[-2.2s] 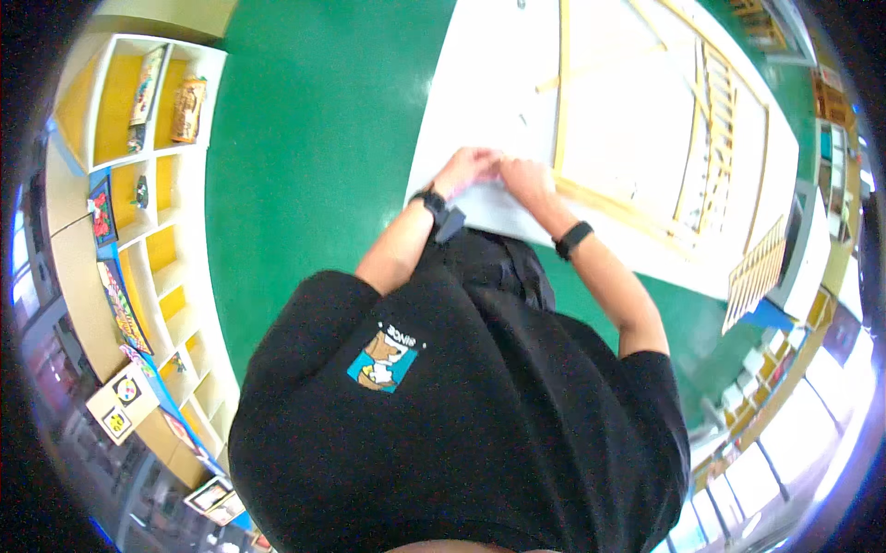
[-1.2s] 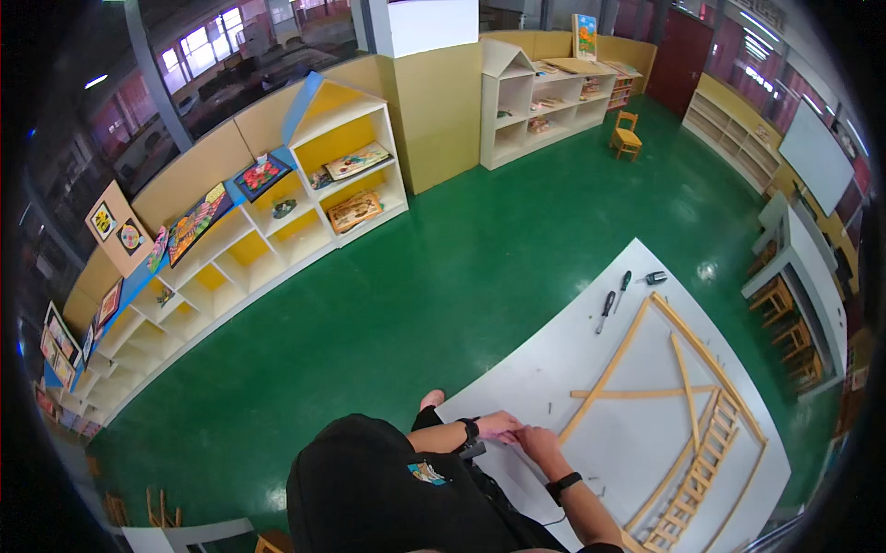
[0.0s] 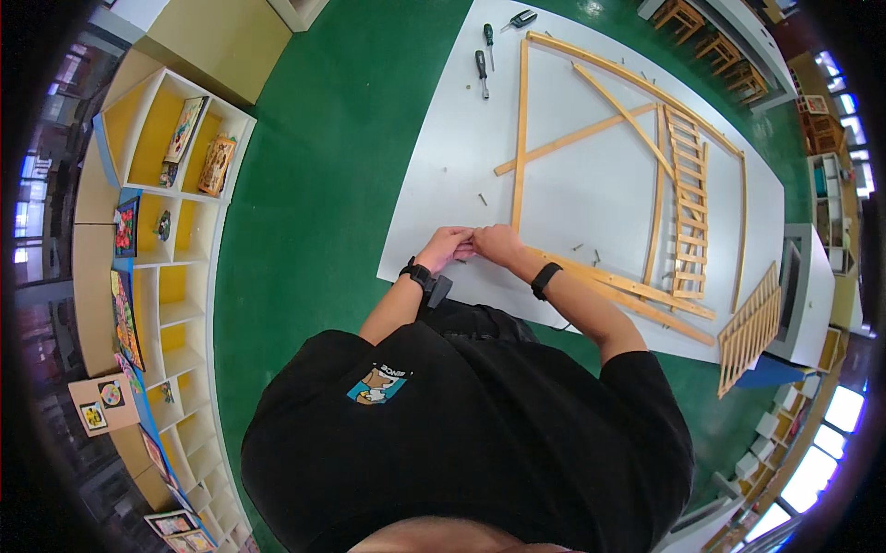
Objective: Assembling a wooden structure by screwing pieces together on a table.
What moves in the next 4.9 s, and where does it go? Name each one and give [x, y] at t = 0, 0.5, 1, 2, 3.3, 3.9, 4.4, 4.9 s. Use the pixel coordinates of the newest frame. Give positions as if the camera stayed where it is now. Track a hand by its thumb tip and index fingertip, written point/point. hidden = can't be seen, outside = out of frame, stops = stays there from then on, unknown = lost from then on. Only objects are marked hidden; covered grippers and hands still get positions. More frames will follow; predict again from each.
green folding hex key set: [523, 18] [523, 18] [523, 18] [523, 18] [528, 15] [525, 283] [493, 286] [489, 287]
pair of wooden slats bolted together: [602, 282] [603, 280] [601, 281] [594, 278] [573, 278] [562, 271] stops
left hand: [471, 226]/[479, 230] [472, 227]/[481, 232] [474, 230]/[482, 236] [478, 243]/[480, 240] [489, 294]/[490, 289] [476, 269]/[482, 258] [470, 243]/[479, 245] [474, 247]/[483, 248]
right hand: [477, 241]/[484, 237] [481, 241]/[487, 240] [482, 245]/[486, 244] [513, 220]/[517, 230] [547, 26]/[543, 11] [519, 309]/[524, 300] [480, 300]/[498, 304] [477, 300]/[496, 311]

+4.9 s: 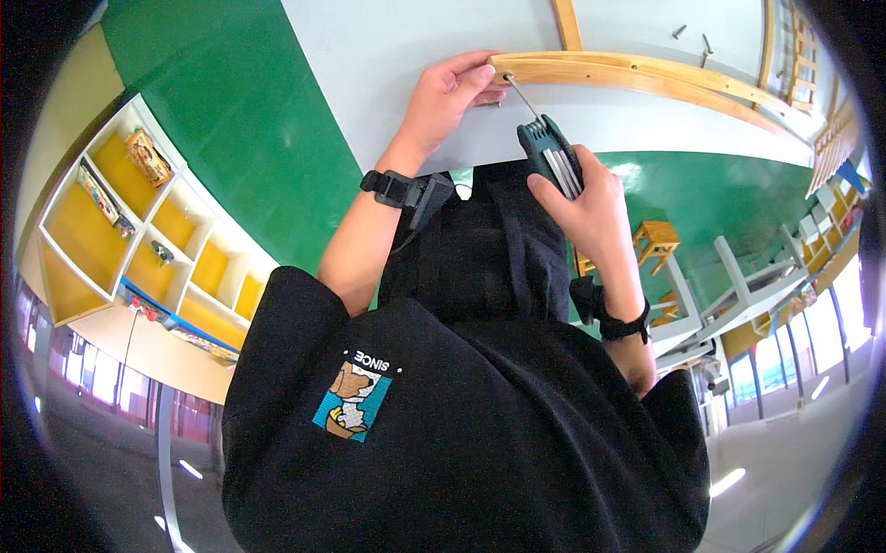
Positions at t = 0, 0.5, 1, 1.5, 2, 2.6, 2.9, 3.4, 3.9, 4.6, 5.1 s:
green folding hex key set: [551, 156] [522, 168] [504, 147] [527, 137] [536, 169] [560, 158] [550, 168] [539, 174] [526, 164] [553, 170] [530, 170]
pair of wooden slats bolted together: [658, 77] [657, 77] [658, 74] [665, 76] stops
metal hex bolt: [508, 77] [502, 77] [487, 74] [477, 69] [509, 78] [504, 78] [500, 78] [515, 82] [496, 75] [509, 82] [499, 75]
left hand: [487, 63]/[500, 51] [504, 65]/[517, 52] [512, 70]/[521, 55] [523, 76]/[530, 62] [532, 84]/[542, 68] [535, 89]/[545, 72] [534, 91]/[542, 74] stops
right hand: [535, 175]/[566, 169] [562, 178]/[566, 127] [532, 192]/[560, 120] [547, 190]/[587, 130] [584, 174]/[587, 149] [610, 175]/[571, 182] [558, 207]/[598, 168] [578, 180]/[594, 160] [546, 195]/[582, 151] [563, 195]/[590, 172] [532, 207]/[587, 167]

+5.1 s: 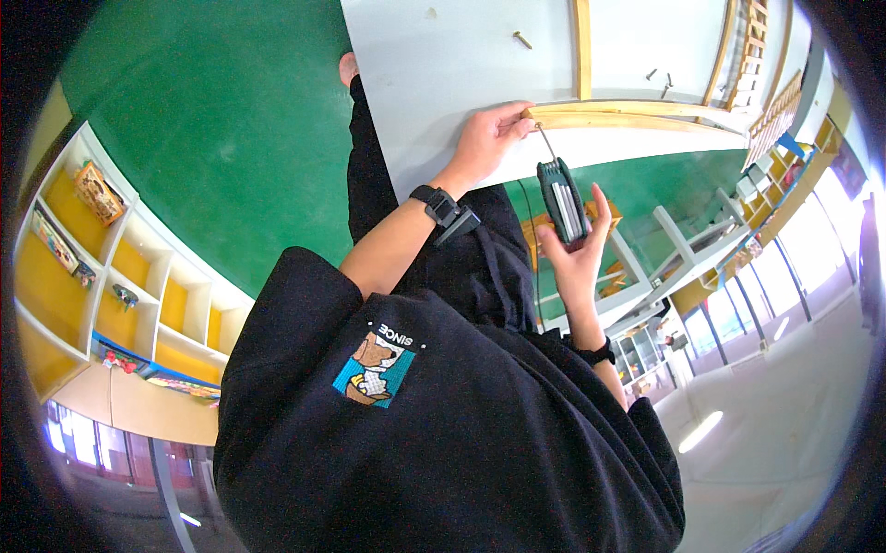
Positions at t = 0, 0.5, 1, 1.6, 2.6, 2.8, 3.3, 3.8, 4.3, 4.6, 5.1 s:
right hand: [547, 220]/[583, 187] [594, 193]/[559, 205] [569, 210]/[581, 195] [538, 222]/[572, 181] [554, 217]/[574, 197] [567, 206]/[547, 203] [553, 222]/[591, 184] [597, 199]/[562, 191] [566, 205]/[555, 224] [575, 202]/[542, 205] [549, 206]/[571, 182]

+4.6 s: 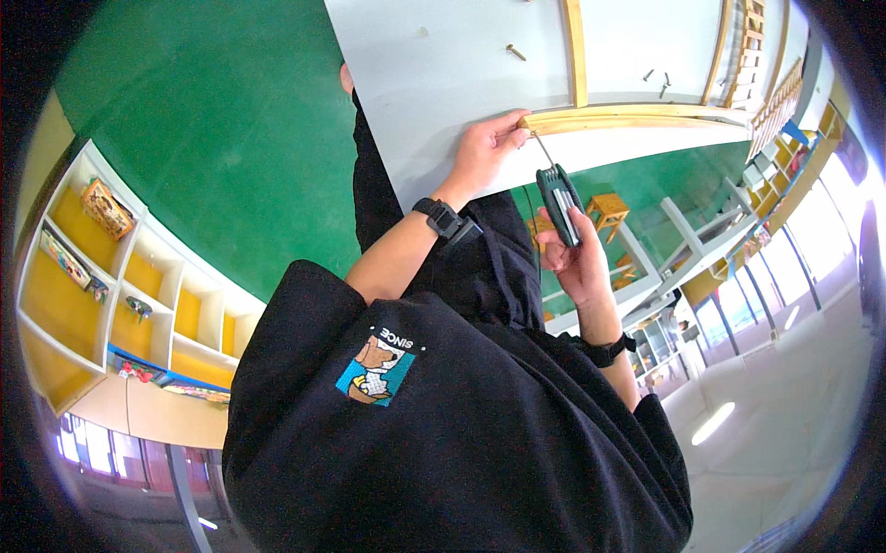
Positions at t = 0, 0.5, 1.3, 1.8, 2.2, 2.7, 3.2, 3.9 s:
right hand: [575, 205]/[543, 208] [549, 211]/[571, 185] [565, 228]/[590, 190] [568, 217]/[587, 196] [573, 211]/[577, 193] [556, 227]/[579, 178] [570, 209]/[551, 199] [557, 215]/[579, 182]

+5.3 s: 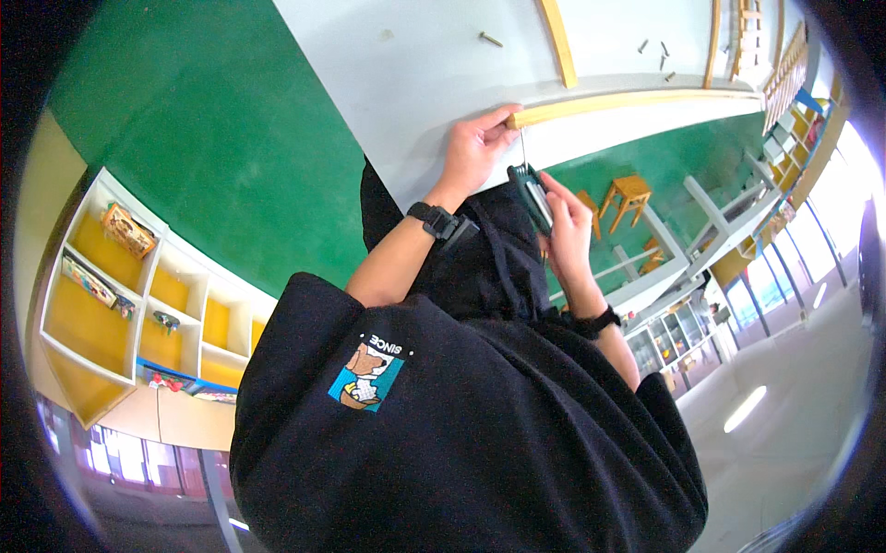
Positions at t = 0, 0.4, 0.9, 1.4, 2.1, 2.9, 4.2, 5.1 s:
green folding hex key set: [532, 198] [525, 193] [558, 203] [543, 185] [534, 181] [541, 121] [554, 125] [528, 123]
pair of wooden slats bolted together: [638, 100] [631, 99] [631, 95] [618, 94] [614, 95] [631, 80] [639, 88] [643, 87]
metal hex bolt: [521, 127] [515, 128] [509, 127] [491, 122] [487, 126] [479, 104] [503, 130] [497, 121]
left hand: [513, 132]/[513, 105] [513, 133]/[513, 105] [510, 132]/[501, 102] [486, 124]/[476, 98] [476, 124]/[469, 102] [454, 82]/[451, 67] [462, 76]/[460, 61] [472, 67]/[471, 55]
right hand: [545, 194]/[537, 176] [519, 209]/[538, 163] [556, 217]/[538, 196] [547, 195]/[540, 184] [542, 187]/[529, 172] [543, 130]/[543, 108] [562, 138]/[560, 107] [536, 148]/[531, 119]

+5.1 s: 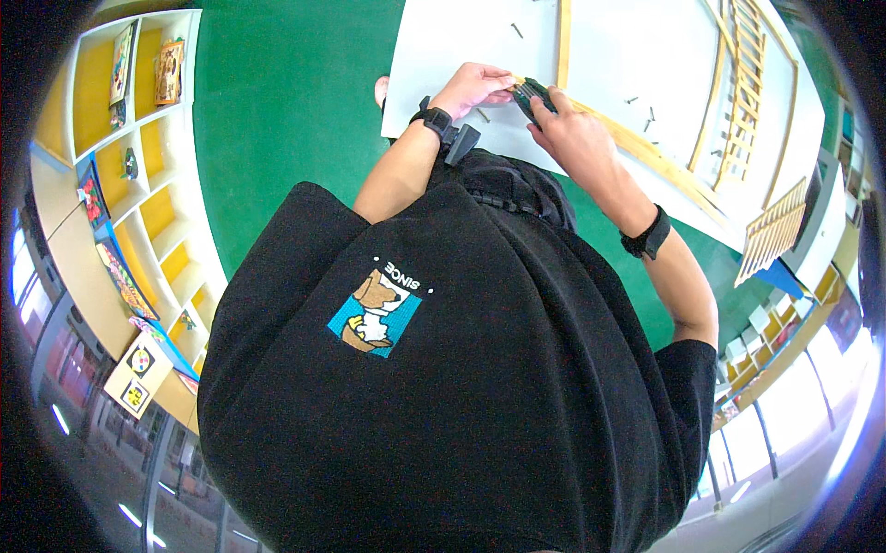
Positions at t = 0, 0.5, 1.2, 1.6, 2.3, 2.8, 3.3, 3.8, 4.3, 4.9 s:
green folding hex key set: [536, 101] [539, 105] [547, 109] [541, 109] [545, 95] [540, 94] [556, 97] [622, 82] [610, 42] [605, 68]
pair of wooden slats bolted together: [637, 148] [638, 149] [639, 150] [642, 152] [650, 162] [653, 155] [651, 162] [641, 160] [640, 151] [629, 141]
left hand: [513, 76]/[516, 75] [517, 77]/[520, 75] [517, 77]/[522, 76] [517, 74]/[522, 74] [518, 78]/[523, 79] [517, 75]/[521, 76] [518, 76]/[521, 77] [515, 99]/[508, 83] [498, 91]/[498, 77] [508, 114]/[507, 100]
right hand: [533, 124]/[539, 102] [537, 121]/[548, 111] [547, 127]/[543, 83] [549, 127]/[555, 95] [549, 94]/[554, 58] [543, 103]/[551, 75] [546, 97]/[581, 110] [630, 84]/[615, 97] [601, 54]/[593, 74] outside

